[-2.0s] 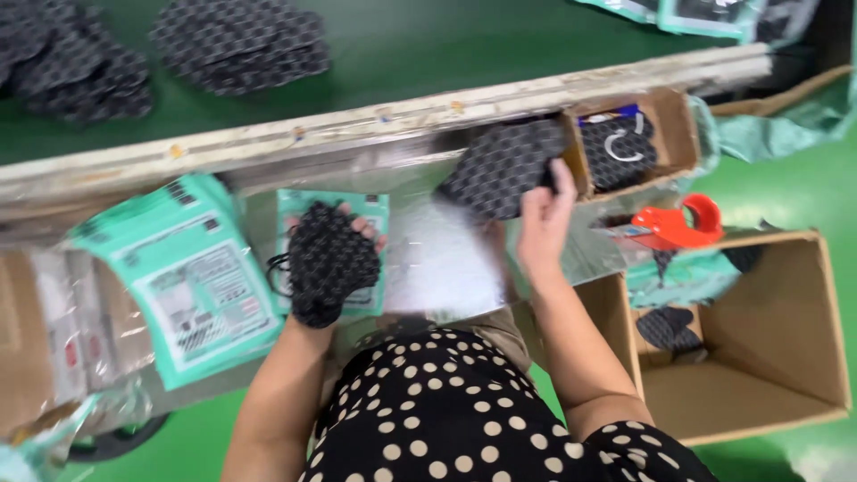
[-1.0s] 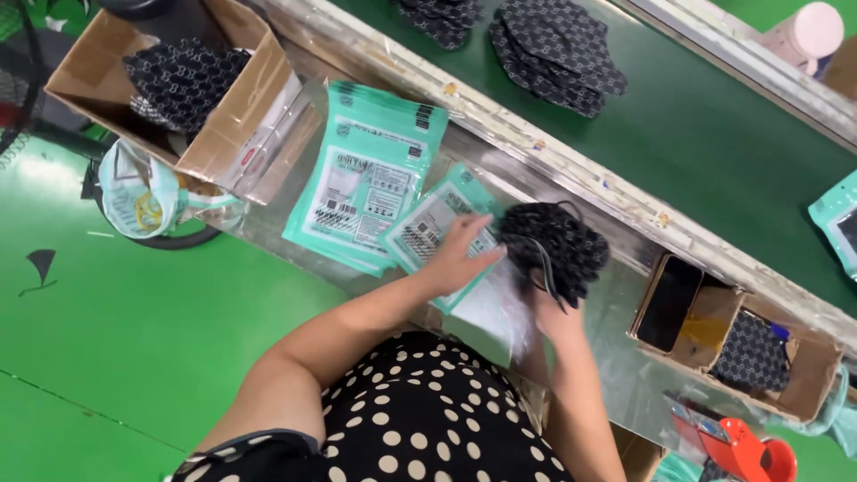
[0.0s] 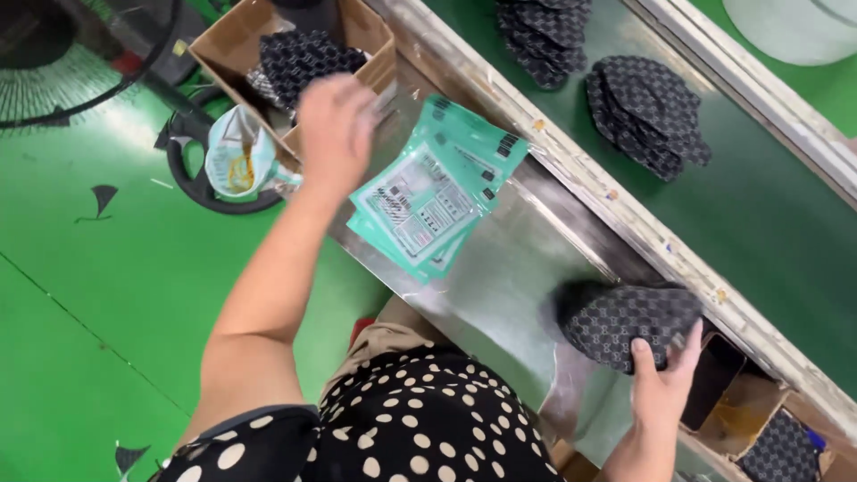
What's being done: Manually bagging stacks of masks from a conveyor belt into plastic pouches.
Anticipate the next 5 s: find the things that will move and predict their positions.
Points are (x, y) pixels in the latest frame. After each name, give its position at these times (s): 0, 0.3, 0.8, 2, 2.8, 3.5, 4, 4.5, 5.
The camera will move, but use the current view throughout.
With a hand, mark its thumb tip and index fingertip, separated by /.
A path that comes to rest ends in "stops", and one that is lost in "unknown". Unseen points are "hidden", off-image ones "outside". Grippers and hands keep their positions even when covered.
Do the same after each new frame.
stack of black patterned masks: (629, 324) (617, 310) (608, 312) (592, 310) (558, 301) (578, 293) (580, 305) (551, 304) (556, 314)
teal plastic pouch: (426, 204) (426, 204) (426, 204) (426, 204) (426, 204) (508, 225) (528, 305) (511, 309) (557, 311)
left hand: (369, 123)/(365, 98) (302, 92)/(296, 96) (279, 78)/(277, 83) (326, 89)/(324, 84) (489, 250)/(514, 239) (501, 274)/(511, 267) (563, 272)/(566, 260) (591, 282)/(585, 283) (588, 302)/(581, 294)
right hand: (638, 351)/(692, 327) (629, 337)/(677, 316) (619, 337)/(655, 315) (604, 333)/(636, 305) (547, 323)/(563, 302) (546, 312)/(559, 297) (542, 322)/(551, 305) (543, 340)/(541, 324) (574, 337)/(593, 319)

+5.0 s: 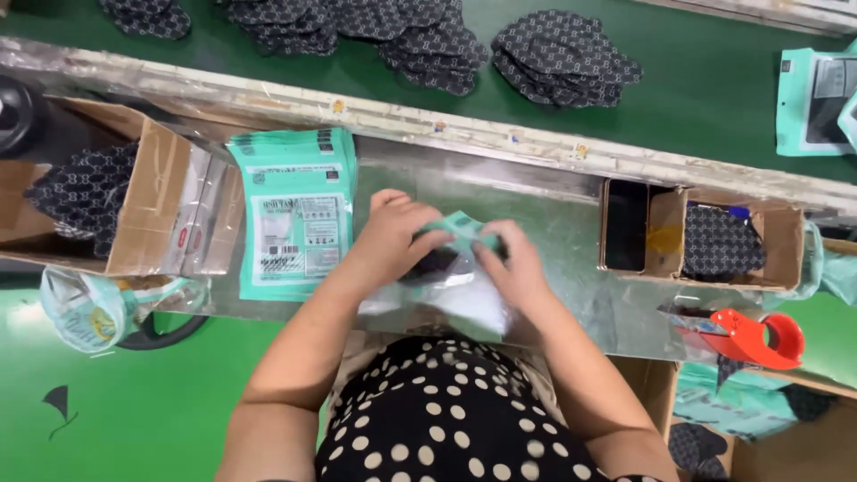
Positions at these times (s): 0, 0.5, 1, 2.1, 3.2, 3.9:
stack of black patterned masks: (437, 260) (451, 274) (487, 231) (776, 142) stops
teal plastic pouch: (435, 257) (451, 268) (495, 236) (775, 131) stops
stack of black patterned masks: (562, 58) (562, 58) (562, 58) (543, 248) (491, 241) (489, 249)
teal plastic pouch: (295, 217) (295, 217) (295, 217) (295, 217) (295, 217) (276, 232)
left hand: (443, 237)/(436, 233) (460, 253)/(455, 245) (477, 184)/(481, 178) (503, 237)/(530, 222) (456, 286)/(456, 210) (321, 213)/(318, 201)
right hand: (467, 269)/(472, 243) (466, 256)/(463, 247) (549, 243)/(549, 242) (523, 272)/(540, 246) (474, 278)/(545, 219) (475, 271)/(473, 254)

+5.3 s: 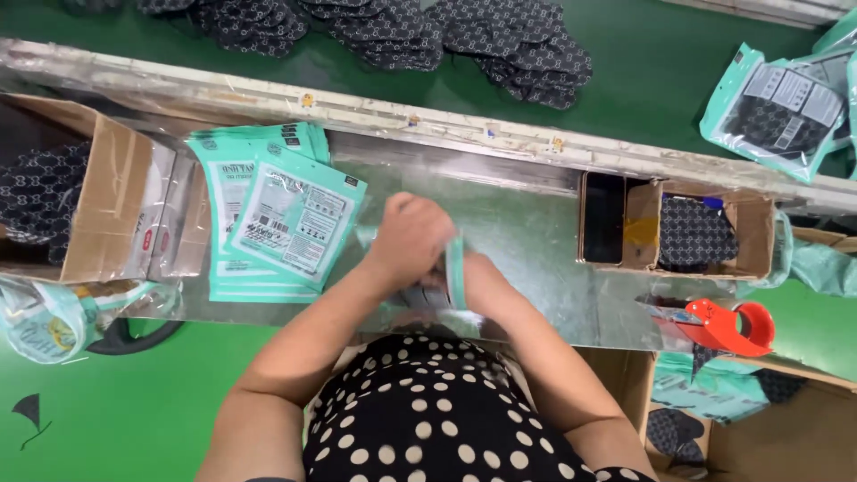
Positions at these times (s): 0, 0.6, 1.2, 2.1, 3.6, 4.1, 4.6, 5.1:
stack of black patterned masks: (434, 278) (421, 282) (461, 217) (760, 128) stops
teal plastic pouch: (422, 268) (424, 274) (470, 221) (751, 116) stops
stack of black patterned masks: (518, 50) (518, 50) (518, 50) (503, 236) (475, 239) (444, 254) (423, 274) (429, 282)
teal plastic pouch: (295, 214) (295, 214) (295, 214) (295, 214) (367, 220) (384, 273) (414, 260) (427, 275)
left hand: (440, 229)/(438, 227) (445, 250)/(440, 242) (456, 175)/(451, 156) (471, 262)/(482, 188) (417, 267)/(433, 258) (414, 227)/(414, 224) (434, 231)/(437, 224) (442, 250)/(443, 240)
right hand: (436, 276)/(431, 263) (455, 252)/(452, 246) (528, 233)/(527, 235) (493, 261)/(527, 207) (454, 264)/(454, 253) (444, 286)/(438, 262) (436, 279)/(435, 265) (453, 252)/(454, 244)

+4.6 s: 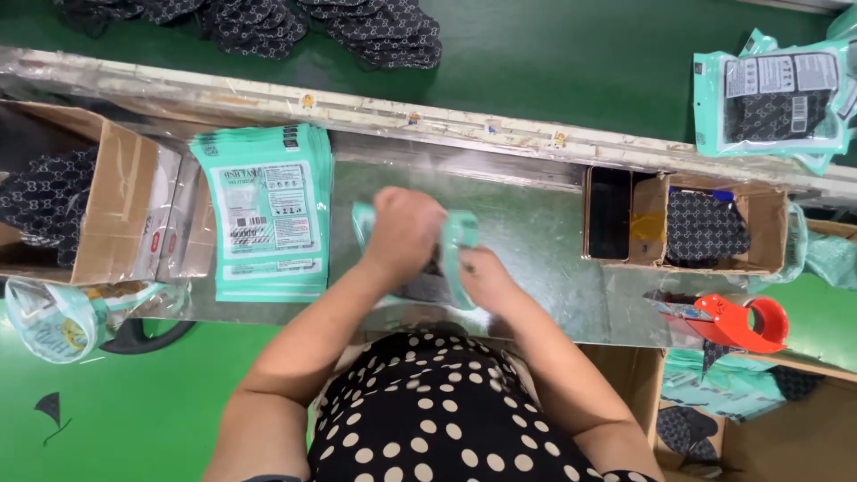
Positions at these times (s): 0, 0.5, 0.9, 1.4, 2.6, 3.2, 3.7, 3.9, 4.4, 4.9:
stack of black patterned masks: (431, 272) (435, 280) (439, 262) (713, 35) stops
teal plastic pouch: (422, 258) (435, 271) (453, 254) (685, 38) stops
stack of black patterned masks: (380, 31) (380, 31) (380, 31) (492, 25) (466, 252) (462, 260) (469, 235) (433, 254) (421, 272) (412, 264)
teal plastic pouch: (266, 212) (266, 212) (266, 212) (266, 212) (266, 212) (284, 198) (366, 225) (383, 268) (408, 266) (414, 254)
left hand: (441, 232)/(444, 224) (449, 250)/(450, 240) (445, 229)/(440, 222) (495, 83)/(478, 17) (399, 227)/(410, 203) (322, 203)/(310, 196) (414, 253)/(419, 237) (411, 227)/(409, 223) (430, 236)/(432, 229) (429, 239)/(425, 228)
right hand: (444, 279)/(443, 266) (460, 252)/(461, 245) (475, 255)/(479, 252) (575, 218)/(569, 204) (480, 249)/(473, 228) (469, 277)/(465, 260) (442, 265)/(440, 255) (436, 279)/(430, 260) (424, 284)/(427, 267) (446, 267)/(460, 215)

